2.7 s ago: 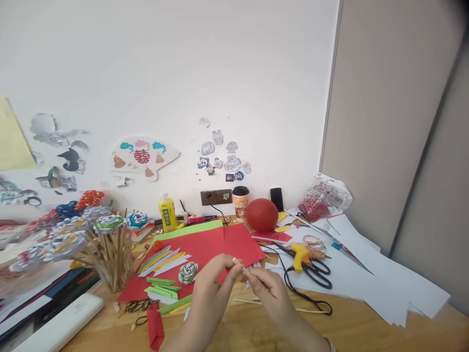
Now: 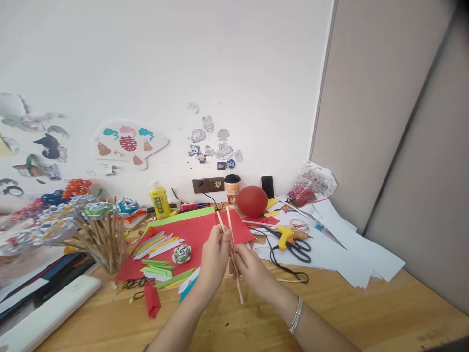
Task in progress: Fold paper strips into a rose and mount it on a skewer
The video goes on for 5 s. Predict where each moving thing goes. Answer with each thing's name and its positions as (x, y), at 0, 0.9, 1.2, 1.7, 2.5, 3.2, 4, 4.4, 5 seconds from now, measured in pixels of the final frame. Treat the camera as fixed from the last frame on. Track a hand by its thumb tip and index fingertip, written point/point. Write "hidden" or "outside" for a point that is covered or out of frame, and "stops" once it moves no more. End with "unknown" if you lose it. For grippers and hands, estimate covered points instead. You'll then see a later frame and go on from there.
green and white paper rose: (182, 254) (182, 254) (182, 254) (182, 254) (182, 255) (183, 255) (173, 246) stops
wooden skewer: (232, 244) (239, 244) (259, 233) (276, 225) (228, 239) (224, 250) (213, 261) stops
wooden skewer: (231, 254) (236, 248) (223, 241) (197, 243) (228, 263) stops
left hand: (228, 230)/(228, 240) (236, 241)/(238, 254) (225, 243)/(232, 257) (205, 248)/(211, 260) (196, 242)/(194, 238) (188, 259)/(188, 242) (165, 236)/(173, 234) (162, 236)/(170, 233) (165, 238)/(171, 235)
right hand: (231, 252)/(231, 263) (235, 247)/(235, 258) (254, 230)/(253, 234) (275, 218)/(274, 224) (235, 248)/(230, 252) (236, 256)/(228, 258) (230, 266)/(220, 268) (228, 269)/(220, 277) (231, 268)/(222, 275)

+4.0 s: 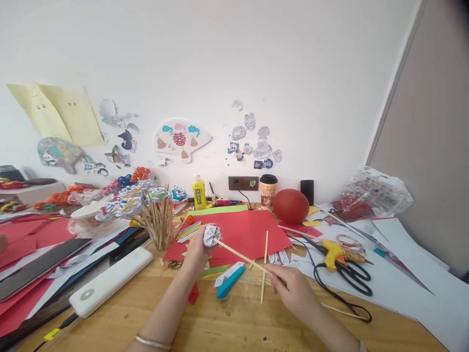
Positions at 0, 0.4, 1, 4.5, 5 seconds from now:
green and white paper rose: (211, 236) (212, 234) (211, 234) (212, 229) (214, 205)
left hand: (207, 226)/(213, 225) (205, 225)/(211, 224) (208, 228)/(211, 225) (210, 226)/(215, 214) (218, 208)/(222, 185)
right hand: (270, 271)/(257, 270) (268, 274)/(257, 280) (271, 274)/(260, 278) unknown

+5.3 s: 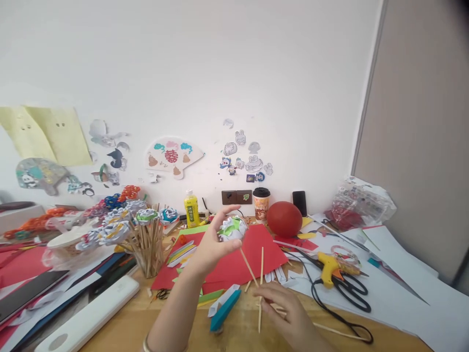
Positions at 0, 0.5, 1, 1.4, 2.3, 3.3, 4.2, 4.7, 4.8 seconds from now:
green and white paper rose: (232, 229) (226, 238) (233, 261) (224, 259) (231, 269) (237, 269) (236, 268) (221, 253) (219, 251)
wooden skewer: (254, 279) (243, 296) (256, 307) stops
yellow hot glue gun: (331, 267) (331, 267) (326, 259) (330, 246) (285, 283) (283, 297) (287, 298) (318, 266) (316, 268)
left hand: (244, 241)/(239, 208) (236, 236)/(232, 230) (231, 251)/(236, 252) (219, 251)/(227, 249) (229, 255)/(234, 253) stops
right hand: (262, 302)/(251, 295) (264, 306)/(259, 312) (326, 273)/(330, 261) (336, 261)/(338, 242) (281, 295)/(275, 298) (273, 305)/(278, 308) (275, 308)/(279, 309) (329, 273)/(329, 269) (326, 273)/(326, 269)

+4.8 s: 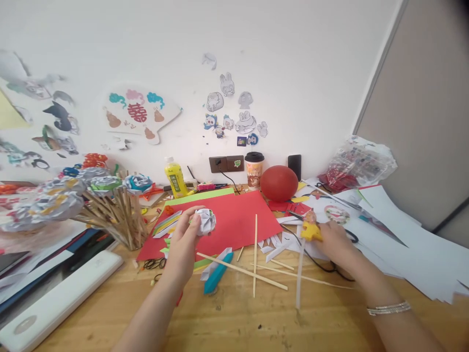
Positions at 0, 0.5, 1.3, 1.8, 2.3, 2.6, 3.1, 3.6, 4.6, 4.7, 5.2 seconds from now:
green and white paper rose: (205, 221) (193, 218) (185, 219) (186, 221) (185, 221) (184, 221) (191, 219) (195, 218) (196, 220) (196, 220) (257, 240)
wooden skewer: (243, 271) (230, 262) (232, 242) (234, 242) (233, 241) (234, 242) (241, 238) (248, 236) (245, 241) (243, 245) (263, 243)
left hand: (199, 214)/(203, 210) (182, 210)/(193, 206) (174, 217)/(181, 206) (173, 218)/(181, 207) (173, 220)/(180, 208) (173, 222)/(180, 209) (187, 224)/(186, 209) (190, 225)/(189, 211) (203, 227)/(190, 196) (205, 232)/(190, 194) (289, 255)/(263, 196)
right hand: (319, 232)/(318, 230) (255, 258)/(252, 267) (284, 260)/(270, 248) (283, 260)/(270, 250) (287, 260)/(274, 252) (288, 260)/(273, 252) (291, 260)/(277, 252) (293, 262)/(279, 255) (275, 251)/(272, 257) (270, 253)/(268, 261) (279, 247)/(282, 261)

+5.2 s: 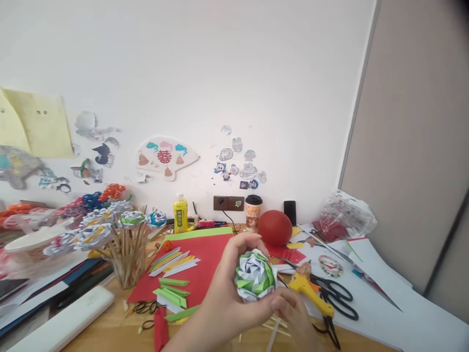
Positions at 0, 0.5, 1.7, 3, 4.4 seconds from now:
green and white paper rose: (254, 276) (251, 249) (250, 247) (303, 261) (301, 270)
wooden skewer: (258, 287) (272, 282) (272, 283) (244, 277) (236, 277)
left hand: (276, 290)/(260, 243) (267, 249)/(254, 226) (268, 251)/(258, 232) (275, 270)/(269, 285) (272, 272)/(269, 293)
right hand: (273, 294)/(276, 313) (279, 282)/(279, 299) (279, 284)/(279, 303) (308, 261)/(301, 246) (300, 271)/(296, 259)

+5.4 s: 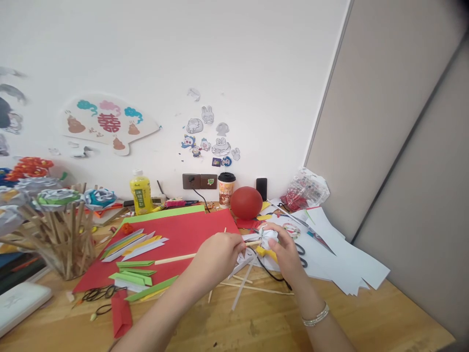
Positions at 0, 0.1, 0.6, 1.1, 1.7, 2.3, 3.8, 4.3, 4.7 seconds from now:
green and white paper rose: (268, 238) (268, 238) (267, 240) (267, 240) (260, 218) (244, 235) (217, 210) stops
wooden skewer: (205, 253) (205, 254) (204, 258) (204, 257) (218, 246) (204, 275) (193, 267) (187, 275) (189, 276)
left hand: (239, 243)/(238, 262) (239, 244)/(237, 263) (243, 247)/(233, 263) (239, 246)/(235, 263) (242, 229)/(244, 243) (246, 251)/(250, 234) (228, 222)/(220, 206) (230, 226)/(223, 211) (228, 223)/(220, 210)
right hand: (267, 239)/(264, 230) (266, 239)/(263, 230) (265, 239)/(262, 228) (265, 239)/(262, 230) (279, 239)/(269, 208) (242, 256)/(237, 216) (233, 217)/(232, 221) stops

